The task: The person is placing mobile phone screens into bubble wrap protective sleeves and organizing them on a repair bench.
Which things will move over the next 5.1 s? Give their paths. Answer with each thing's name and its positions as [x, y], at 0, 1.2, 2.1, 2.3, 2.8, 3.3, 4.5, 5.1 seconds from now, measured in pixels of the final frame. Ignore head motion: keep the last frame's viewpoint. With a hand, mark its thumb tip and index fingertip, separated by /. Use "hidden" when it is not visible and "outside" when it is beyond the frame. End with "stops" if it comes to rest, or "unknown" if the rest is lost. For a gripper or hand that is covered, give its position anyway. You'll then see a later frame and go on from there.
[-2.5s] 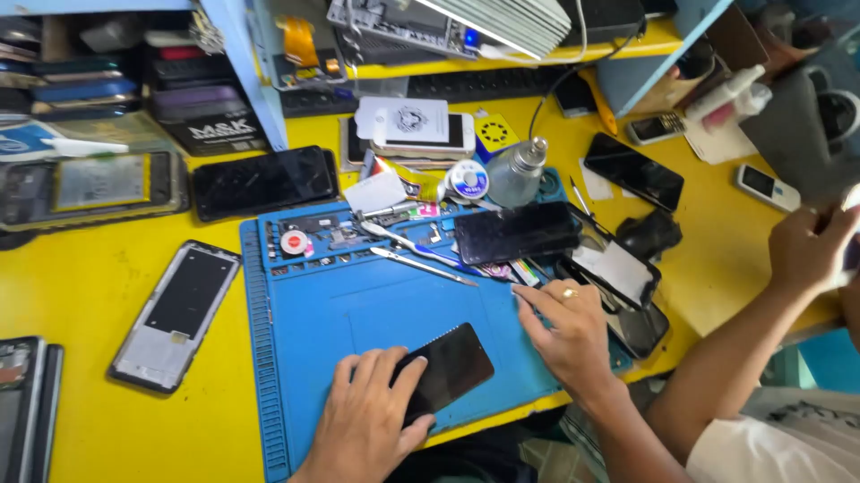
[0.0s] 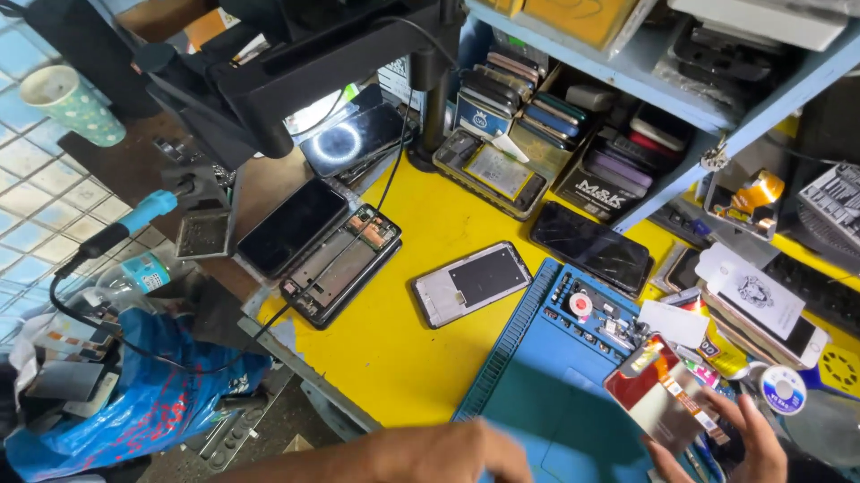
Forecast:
phone screen with silver back and orange flex cable: [662, 396] [589, 423] [674, 6] outside outside outside hidden hidden
left hand: outside [540, 438]/[594, 384] [618, 108]/[556, 91] outside outside outside outside outside
right hand: [649, 443]/[750, 391] [586, 460]/[641, 407] [619, 430]/[661, 397] [622, 427]/[652, 394] [633, 430]/[652, 401] [647, 443]/[659, 411] [683, 452]/[693, 430] [687, 453]/[694, 436]

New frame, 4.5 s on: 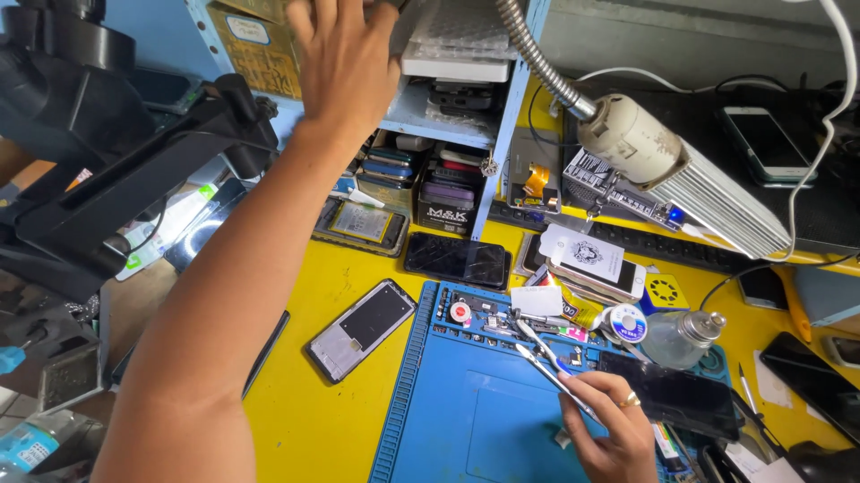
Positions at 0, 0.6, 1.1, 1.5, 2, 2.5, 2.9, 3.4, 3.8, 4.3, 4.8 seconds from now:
bubble wrap sleeve: hidden hidden [476, 347] [497, 371] [460, 384] [436, 391] [414, 376] [462, 366] [493, 419] [499, 411] [511, 403]
small cotton wad: [563, 437] [563, 437] [563, 437] [563, 437] [563, 437] [563, 437] [563, 437] [567, 436] [559, 423] [556, 426] [586, 403]
left hand: [392, 55]/[385, 26] [357, 74]/[384, 67] [399, 429]/[408, 416] [505, 456]/[488, 355] [427, 339]/[502, 335] [428, 354]/[483, 346] [401, 331]/[449, 334] [465, 328]/[500, 341] [501, 391]/[535, 421] [501, 380]/[536, 402] [511, 364]/[547, 391]
right hand: [563, 398]/[561, 376] [565, 398]/[562, 381] [535, 405]/[511, 369] [522, 419]/[491, 349] [520, 453]/[508, 440] [504, 417]/[518, 426] [602, 398]/[605, 400] [567, 433]/[572, 413] [579, 418]/[575, 396] [579, 424]/[579, 402] [621, 410]/[611, 388]

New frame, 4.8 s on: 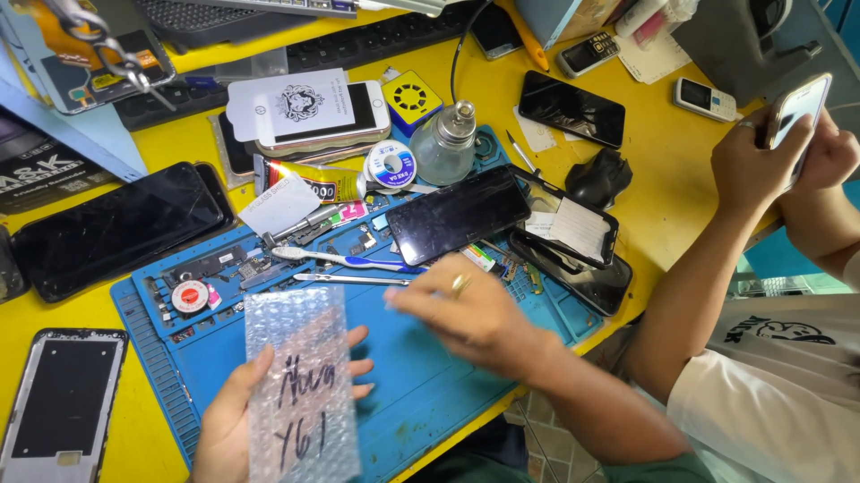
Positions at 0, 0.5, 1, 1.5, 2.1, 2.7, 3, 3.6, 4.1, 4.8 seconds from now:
bubble wrap sleeve: [302, 392] [332, 362] [331, 359] [340, 359] [310, 364] stops
small cotton wad: [390, 303] [459, 111] [461, 109] [464, 115] [344, 388] [360, 359] [347, 408] [354, 331] [349, 331] [330, 374]
left hand: [269, 352]/[341, 330] [304, 359]/[311, 319] [286, 354]/[244, 293] [290, 355]/[259, 296] [277, 357]/[284, 329] [277, 357]/[284, 335] stops
right hand: [416, 303]/[393, 292] [472, 114]/[469, 104] [473, 115]/[472, 105] [470, 121]/[473, 112] [358, 409]/[325, 390] [366, 394]/[343, 368] [360, 408]/[339, 382] [356, 364]/[341, 340] [343, 361]/[348, 354] [333, 389]/[349, 396]

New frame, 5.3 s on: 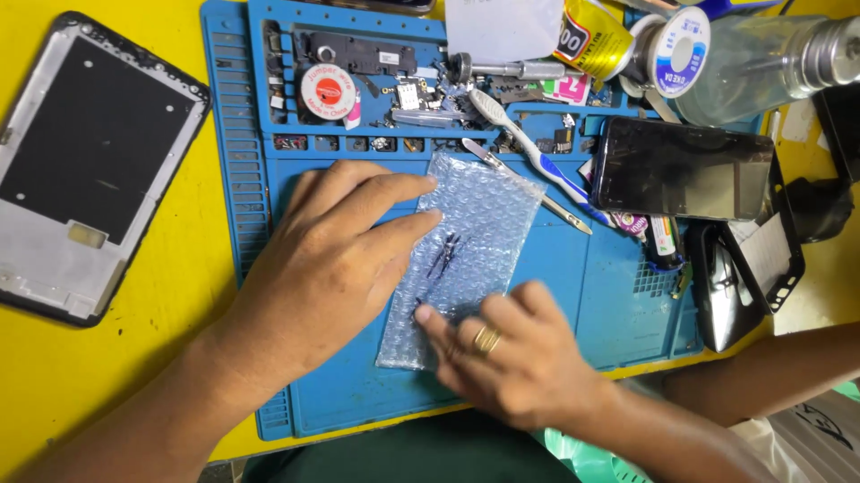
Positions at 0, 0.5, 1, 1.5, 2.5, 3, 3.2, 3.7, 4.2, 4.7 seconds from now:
small cotton wad: [418, 313] [415, 301] hidden hidden hidden hidden hidden hidden [455, 270] hidden
left hand: [404, 237]/[433, 221] [402, 237]/[434, 221] [406, 232]/[431, 218] [400, 223]/[437, 211] [395, 221]/[432, 208] [396, 217]/[433, 203] [392, 214]/[432, 198] [397, 217]/[429, 206] stops
right hand: [436, 291]/[478, 341] [438, 306]/[443, 292] [447, 300]/[433, 254] [471, 250]/[463, 207] [464, 342]/[442, 299] [468, 322]/[449, 279] [425, 358]/[402, 315] [440, 383]/[418, 341] [465, 311]/[450, 273] [419, 349]/[400, 306]

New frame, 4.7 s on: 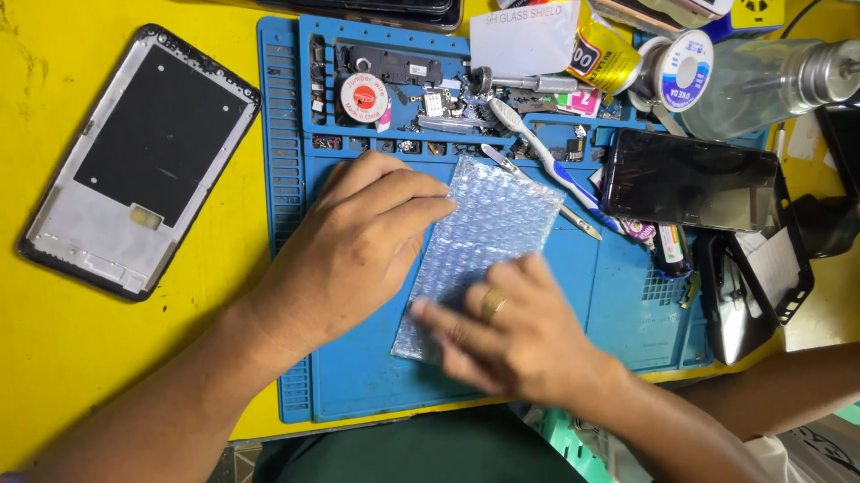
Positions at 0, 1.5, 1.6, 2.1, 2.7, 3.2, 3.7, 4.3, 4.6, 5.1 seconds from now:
bubble wrap sleeve: [473, 259] [478, 263] [479, 262] [479, 269] [480, 271] [482, 276] [480, 306] [514, 318] [530, 343] [568, 261]
small cotton wad: hidden hidden hidden [438, 301] [504, 207] [504, 305] hidden hidden hidden hidden
left hand: [426, 213]/[452, 203] [422, 213]/[457, 199] [421, 216]/[456, 199] [422, 219]/[450, 212] [421, 212]/[446, 202] [426, 213]/[448, 202] [377, 173]/[401, 154] [492, 300]/[486, 172] [509, 293]/[507, 250] [530, 230]/[468, 92]
right hand: [439, 342]/[423, 300] [529, 267]/[520, 231] [511, 329]/[494, 291] [468, 318]/[451, 274] [514, 238]/[510, 202] [512, 321]/[509, 295] [475, 103]/[459, 71] [664, 130]/[665, 183] [688, 131]/[682, 210] [561, 214]/[551, 220]

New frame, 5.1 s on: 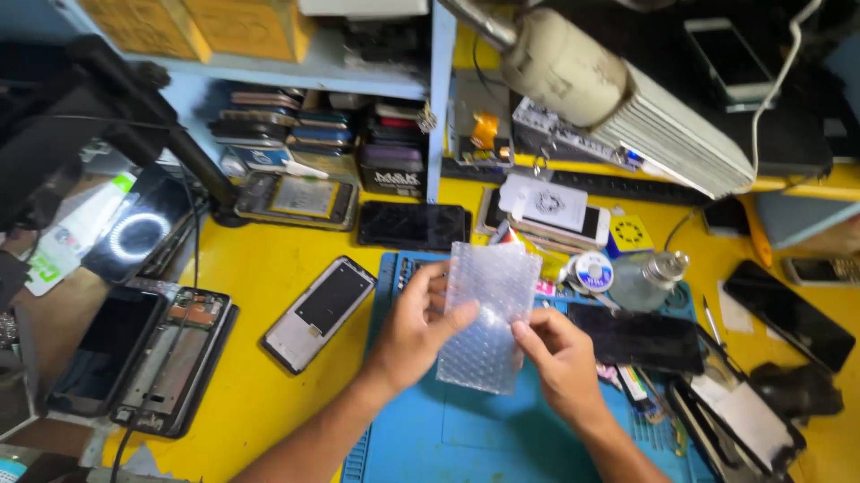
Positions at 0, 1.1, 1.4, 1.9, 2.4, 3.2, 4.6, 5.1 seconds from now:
phone screen with silver back and orange flex cable: hidden hidden outside outside [195, 40] [556, 261] [486, 283] [452, 293]
bubble wrap sleeve: [488, 318] [278, 267] [262, 246] [267, 241] [197, 274] [433, 312] stops
left hand: [475, 309]/[458, 266] [256, 222]/[301, 202] [300, 243]/[299, 196] [341, 261]/[272, 185] [218, 273]/[237, 185] [456, 347]/[433, 259] [460, 358]/[430, 263] [461, 360]/[434, 264]
right hand: [516, 327]/[516, 334] [83, 436]/[183, 457] [160, 220]/[206, 256] outside [290, 109]/[279, 90] [533, 292]/[561, 258] [528, 298]/[519, 290] [501, 309]/[496, 318]

